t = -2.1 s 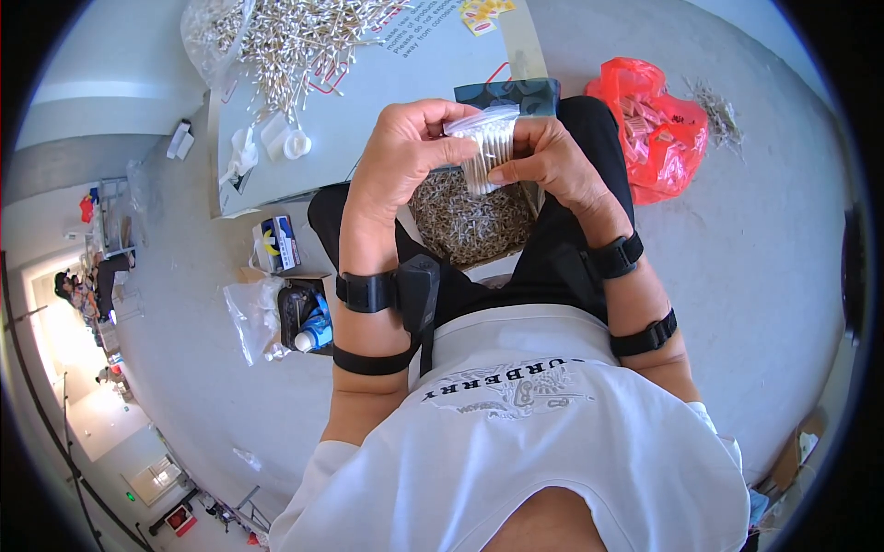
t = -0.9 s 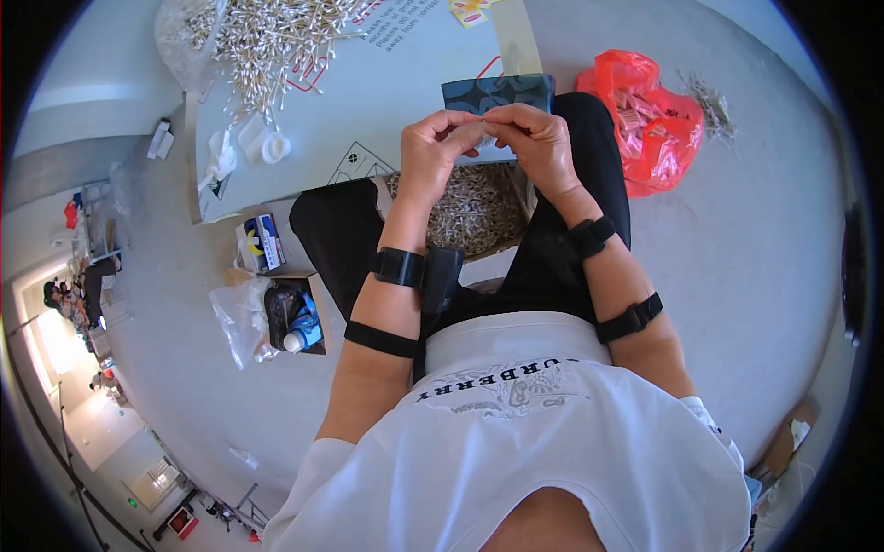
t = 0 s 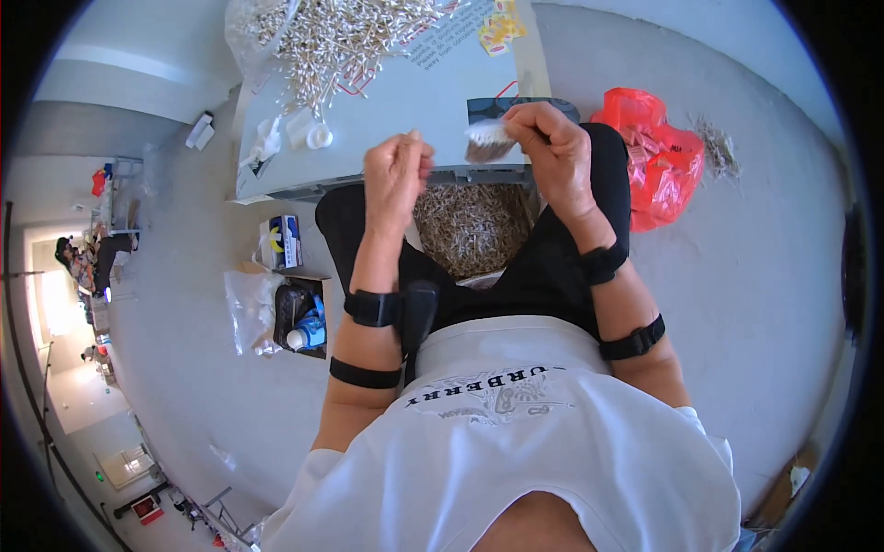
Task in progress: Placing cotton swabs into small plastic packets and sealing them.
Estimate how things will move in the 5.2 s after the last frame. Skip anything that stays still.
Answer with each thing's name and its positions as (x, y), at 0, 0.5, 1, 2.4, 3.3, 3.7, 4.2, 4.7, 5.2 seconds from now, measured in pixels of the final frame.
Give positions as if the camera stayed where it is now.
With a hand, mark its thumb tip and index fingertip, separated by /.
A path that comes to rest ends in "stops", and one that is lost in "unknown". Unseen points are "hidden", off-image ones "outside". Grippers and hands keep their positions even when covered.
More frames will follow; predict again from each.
small clear packet of cotton swabs with yellow label: (489, 141) (476, 153) (490, 181) (493, 188) (490, 170) (490, 176) (491, 174) (489, 176) (461, 152)
left hand: (426, 150)/(421, 155) (480, 164)/(462, 125) (511, 213)/(492, 169) (499, 214)/(486, 168) (467, 182)/(461, 148) (457, 174)/(475, 160) (467, 167)/(477, 151) (510, 183)/(507, 162) (437, 132)/(440, 130)
right hand: (509, 130)/(512, 127) (501, 186)/(513, 142) (492, 192)/(487, 160) (490, 189)/(483, 159) (500, 175)/(485, 150) (495, 179)/(487, 153) (491, 181)/(486, 157) (489, 181)/(486, 160) (488, 176)/(489, 169)

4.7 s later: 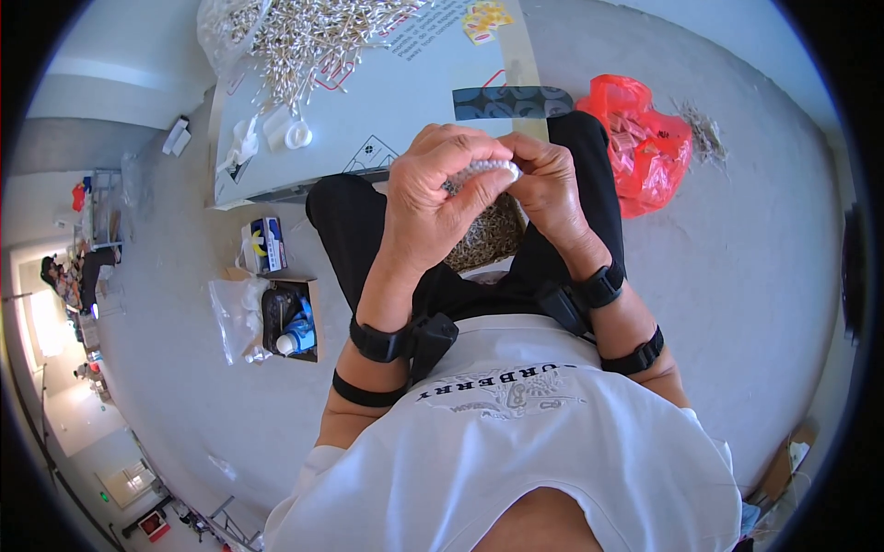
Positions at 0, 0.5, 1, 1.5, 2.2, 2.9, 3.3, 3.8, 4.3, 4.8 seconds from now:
small clear packet of cotton swabs with yellow label: (483, 171) (453, 147) (450, 144) (483, 165) (481, 165) (467, 147) (464, 140) (466, 129) (465, 121) (484, 122)
left hand: (508, 179)/(504, 156) (427, 126)/(429, 124) (423, 137)/(429, 115) (465, 153)/(472, 146) (452, 149)/(450, 144) (487, 168)/(478, 128) (474, 157)/(468, 123) (463, 146)/(467, 111) (455, 132)/(464, 99) (470, 112)/(485, 95)
right hand: (482, 176)/(479, 154) (481, 170)/(482, 163) (492, 155)/(502, 157) (496, 150)/(499, 144) (501, 143)/(508, 140) (502, 143)/(504, 137) (502, 138)/(501, 133) (502, 136)/(500, 133) (496, 127)/(492, 126) (509, 132)/(504, 135)

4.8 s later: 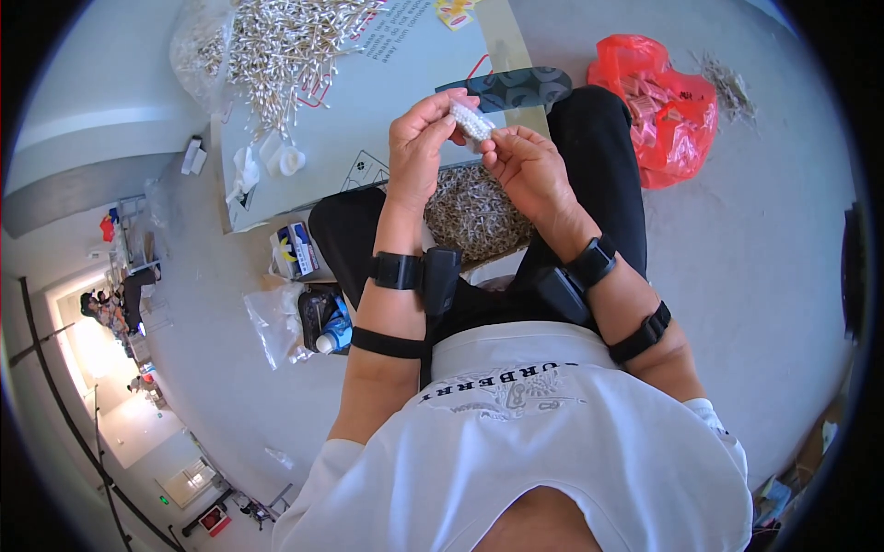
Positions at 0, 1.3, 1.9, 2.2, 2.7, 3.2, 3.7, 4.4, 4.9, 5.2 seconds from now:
left hand: (451, 117)/(466, 92) (470, 134)/(465, 110) (454, 118)/(466, 110) (451, 116)/(469, 113) (457, 117)/(467, 107) (483, 142)/(479, 113) (484, 144)/(474, 124) (470, 126)/(471, 133) (473, 130)/(468, 133) (457, 123)/(454, 130)
right hand: (500, 130)/(496, 133) (487, 135)/(485, 131) (480, 140)/(485, 142) (473, 145)/(478, 147) (487, 132)/(487, 137) (489, 135)/(489, 137) (487, 134)/(487, 142) (484, 124)/(481, 135) (470, 119)/(482, 130) (476, 118)/(475, 128)

